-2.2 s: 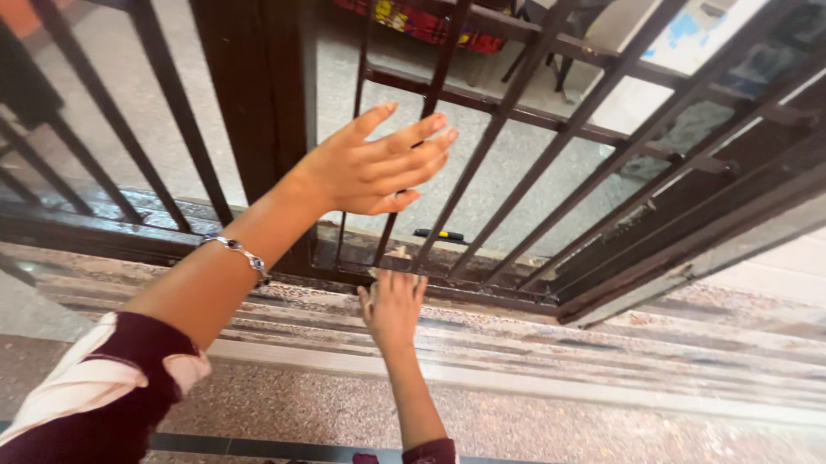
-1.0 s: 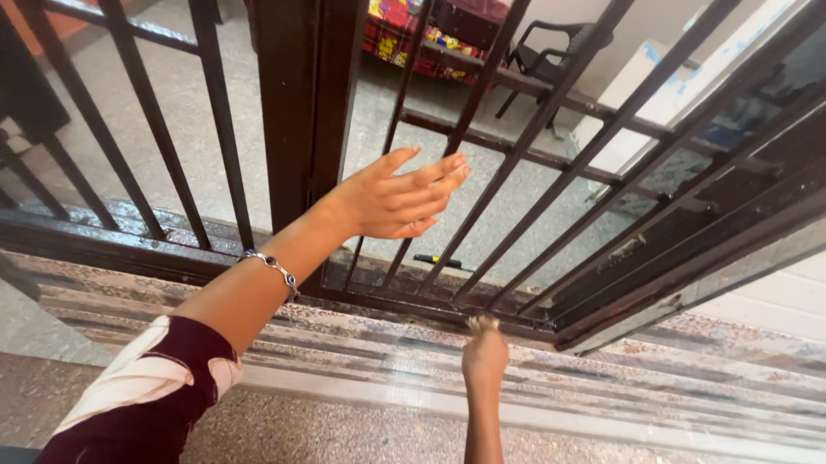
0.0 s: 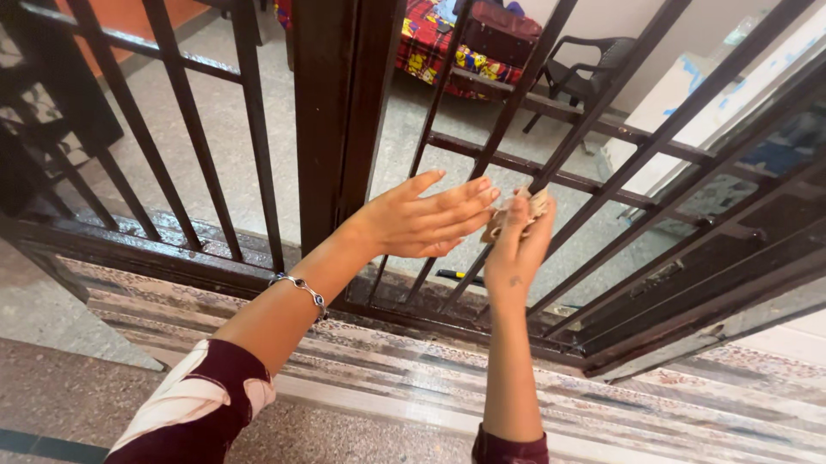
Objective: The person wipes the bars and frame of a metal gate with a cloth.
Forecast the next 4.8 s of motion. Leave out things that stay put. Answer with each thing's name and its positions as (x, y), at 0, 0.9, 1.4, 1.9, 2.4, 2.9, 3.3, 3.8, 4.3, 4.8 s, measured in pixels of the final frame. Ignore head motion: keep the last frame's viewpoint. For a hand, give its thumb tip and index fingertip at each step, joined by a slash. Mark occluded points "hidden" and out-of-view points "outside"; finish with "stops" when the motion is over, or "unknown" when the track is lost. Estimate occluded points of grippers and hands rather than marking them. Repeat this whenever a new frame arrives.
small beige cloth: (519, 215) (449, 304) (576, 225) (578, 222) (502, 289) (543, 255) (519, 280) (551, 236) (491, 313) (614, 242)
left hand: (461, 233)/(487, 207) (458, 229)/(485, 208) (461, 230)/(475, 208) (459, 231)/(476, 208) (456, 234)/(502, 227) (458, 236)/(505, 225) (461, 235)/(504, 226) (461, 236)/(506, 225) (461, 235)/(502, 215) (459, 231)/(484, 210)
right hand: (525, 204)/(514, 198) (449, 297)/(453, 285) (575, 219)/(591, 207) (576, 212)/(576, 213) (497, 277)/(494, 281) (542, 244)/(542, 247) (514, 266)/(507, 275) (580, 220)/(553, 230) (486, 300)/(482, 306) (616, 226)/(612, 225)

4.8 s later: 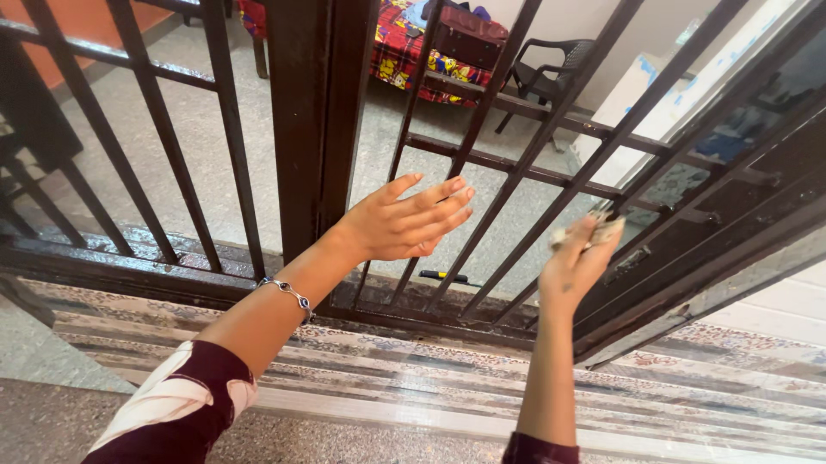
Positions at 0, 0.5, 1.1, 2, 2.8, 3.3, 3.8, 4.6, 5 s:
small beige cloth: (589, 232) (581, 236) (531, 288) (589, 286) (577, 283) (563, 328) (687, 214) (668, 238) (602, 294)
left hand: (440, 230)/(463, 208) (441, 228)/(455, 207) (441, 231)/(446, 210) (437, 228)/(435, 215) (429, 224)/(433, 211) (477, 249)/(509, 229) (626, 229)/(660, 193) (617, 237)/(639, 205) (619, 235)/(645, 205)
right hand: (589, 217)/(586, 216) (617, 229)/(586, 228) (536, 279)/(525, 289) (590, 270)/(584, 275) (595, 268)/(578, 276) (566, 315)/(566, 308) (681, 205)/(708, 194) (652, 237)/(663, 211) (593, 270)/(589, 268)

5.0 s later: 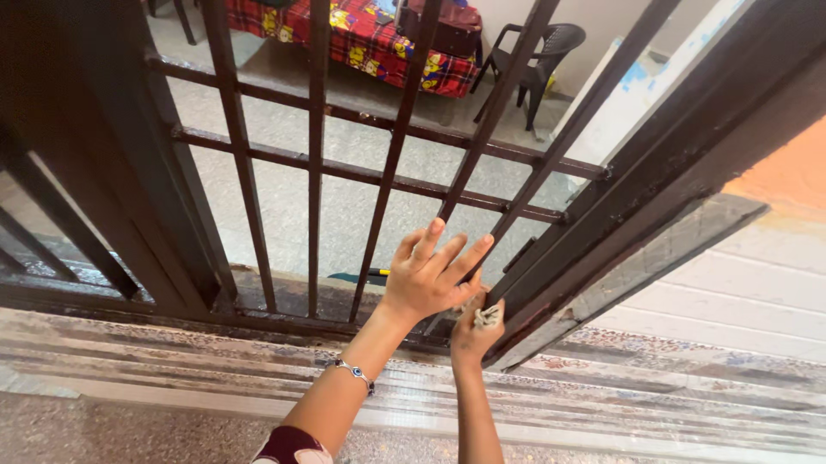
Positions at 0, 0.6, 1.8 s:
small beige cloth: (487, 316) (456, 344) (449, 348)
right hand: (478, 291)/(477, 288) (448, 345)/(471, 328) (448, 355)/(458, 335)

